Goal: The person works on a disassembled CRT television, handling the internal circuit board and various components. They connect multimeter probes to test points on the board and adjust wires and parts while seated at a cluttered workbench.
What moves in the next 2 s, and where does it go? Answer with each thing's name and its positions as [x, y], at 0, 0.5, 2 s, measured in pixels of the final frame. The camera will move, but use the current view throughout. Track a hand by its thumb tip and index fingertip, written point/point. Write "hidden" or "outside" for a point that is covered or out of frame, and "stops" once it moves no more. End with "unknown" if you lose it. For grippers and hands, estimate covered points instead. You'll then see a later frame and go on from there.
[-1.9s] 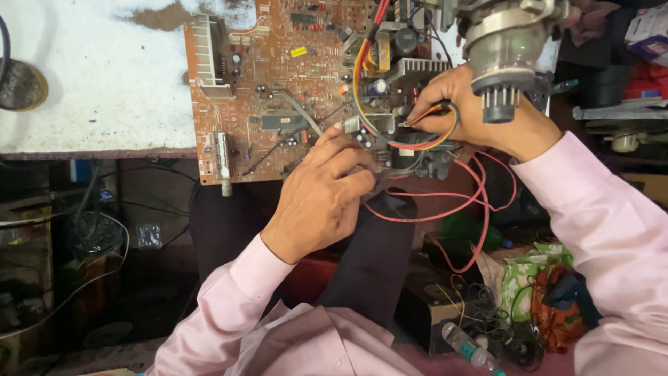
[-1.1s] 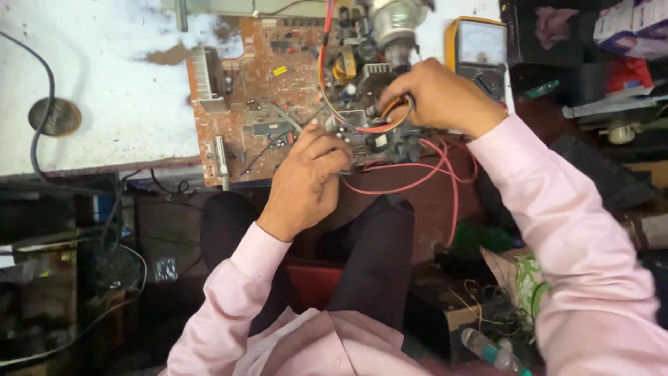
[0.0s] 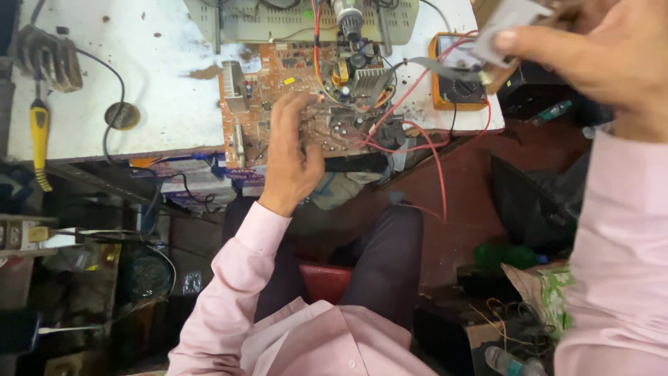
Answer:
small CRT neck board with metal heatsink: [517, 40] [370, 79] [354, 42]
left hand: [305, 144]/[310, 97] [313, 123]/[305, 65] [335, 62]/outside
right hand: [496, 51]/[509, 27] [334, 87]/[407, 41] [323, 68]/[392, 26]

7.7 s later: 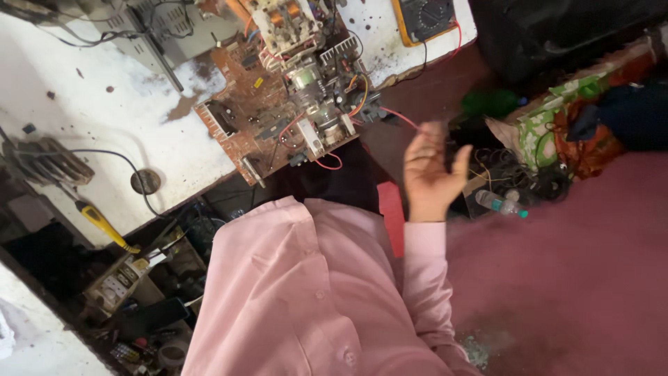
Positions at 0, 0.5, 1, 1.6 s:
thick red anode cable with suction cap: [412, 124] [514, 88] [444, 0] outside
right hand: [473, 143]/[443, 124] outside outside unknown

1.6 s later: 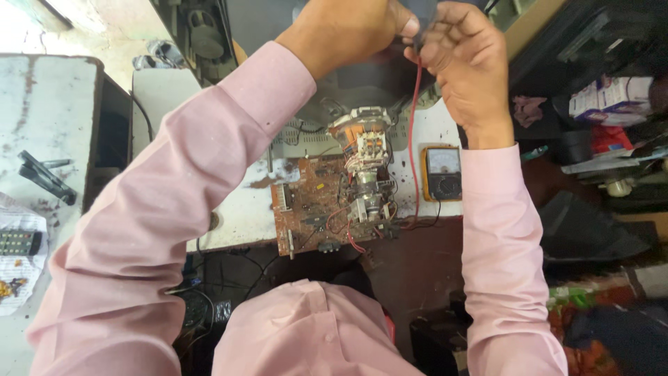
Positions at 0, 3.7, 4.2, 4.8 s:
thick red anode cable with suction cap: [411, 136] [399, 121] [432, 180] [432, 180]
left hand: [407, 24]/[403, 27] outside unknown
right hand: [427, 47]/[435, 19] [366, 25]/outside [473, 87]/[475, 100] [437, 230]/[437, 232]

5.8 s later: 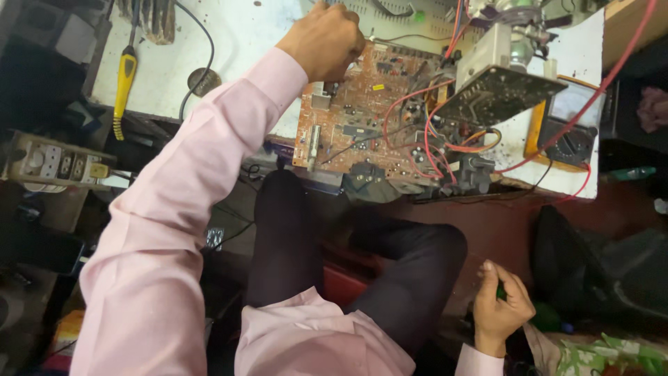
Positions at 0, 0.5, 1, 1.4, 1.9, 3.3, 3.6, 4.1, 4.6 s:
thin grey wire with connector: [350, 37] [360, 39] [358, 42] [362, 42] [311, 11] [315, 7] [309, 1] stops
black cable with plug: hidden hidden hidden hidden hidden [524, 22] [524, 22] [504, 24] [519, 26]
left hand: [343, 64]/[351, 56] [354, 60]/[352, 49] [352, 60]/[352, 57] [351, 61]/[352, 56] [358, 62]/[353, 59] [361, 69]/[375, 63] [356, 61]/[365, 59] [357, 71]/[365, 65] [366, 69]/[367, 63]
right hand: [489, 262]/[491, 260] [477, 265]/[480, 263] [469, 261]/[472, 259] [464, 257]/[467, 256] [456, 251]/[459, 247] [519, 227]/[520, 223] [489, 221]/[489, 218] [499, 38]/[510, 15] [514, 10]/outside

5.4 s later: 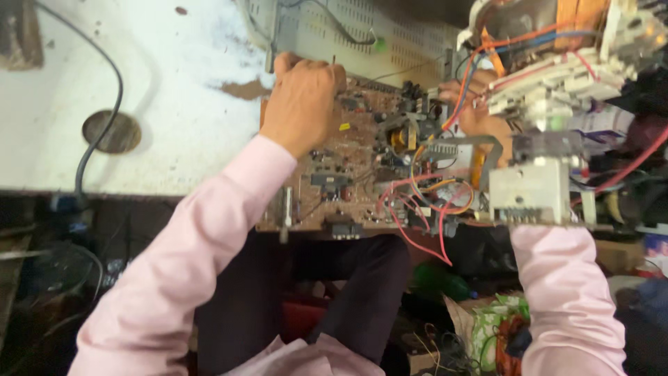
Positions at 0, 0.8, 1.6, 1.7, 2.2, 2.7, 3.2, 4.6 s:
large brown main circuit board: [353, 157] [353, 157] [353, 157] [353, 157] [353, 157] [350, 161] [349, 157] [334, 163]
thin grey wire with connector: [256, 37] [258, 32] [260, 40] [259, 38] [266, 34] [273, 25] stops
black cable with plug: [444, 92] [431, 101] [420, 101] [422, 103] hidden hidden hidden [448, 83]
left hand: [328, 101]/[334, 90] [326, 105]/[338, 90] [324, 104]/[336, 92] [324, 104]/[335, 95] [342, 95]/[350, 91] [296, 167]/[275, 89] [284, 158]/[275, 90] [266, 156]/[259, 85]
right hand: [444, 97]/[443, 86] [439, 115]/[427, 107] [428, 112]/[424, 111] [429, 113]/[424, 114] [381, 103]/[371, 84] [366, 100]/[351, 90] [474, 188]/[472, 166] [404, 230]/[425, 202]

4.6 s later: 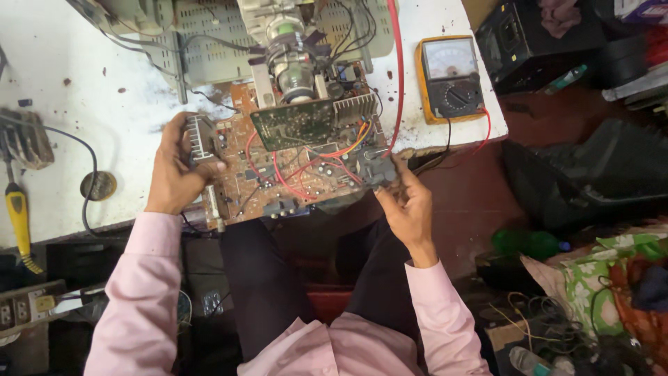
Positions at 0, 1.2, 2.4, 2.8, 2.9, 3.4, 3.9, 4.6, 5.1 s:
large brown main circuit board: [287, 151] [286, 152] [307, 117] stops
left hand: [221, 166]/[190, 114] [221, 164]/[193, 111] [244, 130]/[180, 115] [241, 129]/[186, 115] [240, 130]/[190, 114] [189, 105]/[188, 78] [257, 31]/[271, 21] [259, 43]/[258, 37] [262, 33]/[264, 35]
right hand: [376, 189]/[390, 154] [378, 188]/[391, 154] [416, 160]/[422, 151] [406, 163]/[410, 148] [405, 163]/[408, 150] [392, 166]/[398, 163] [426, 178]/[445, 151] [431, 189]/[447, 169] [429, 191]/[444, 173]

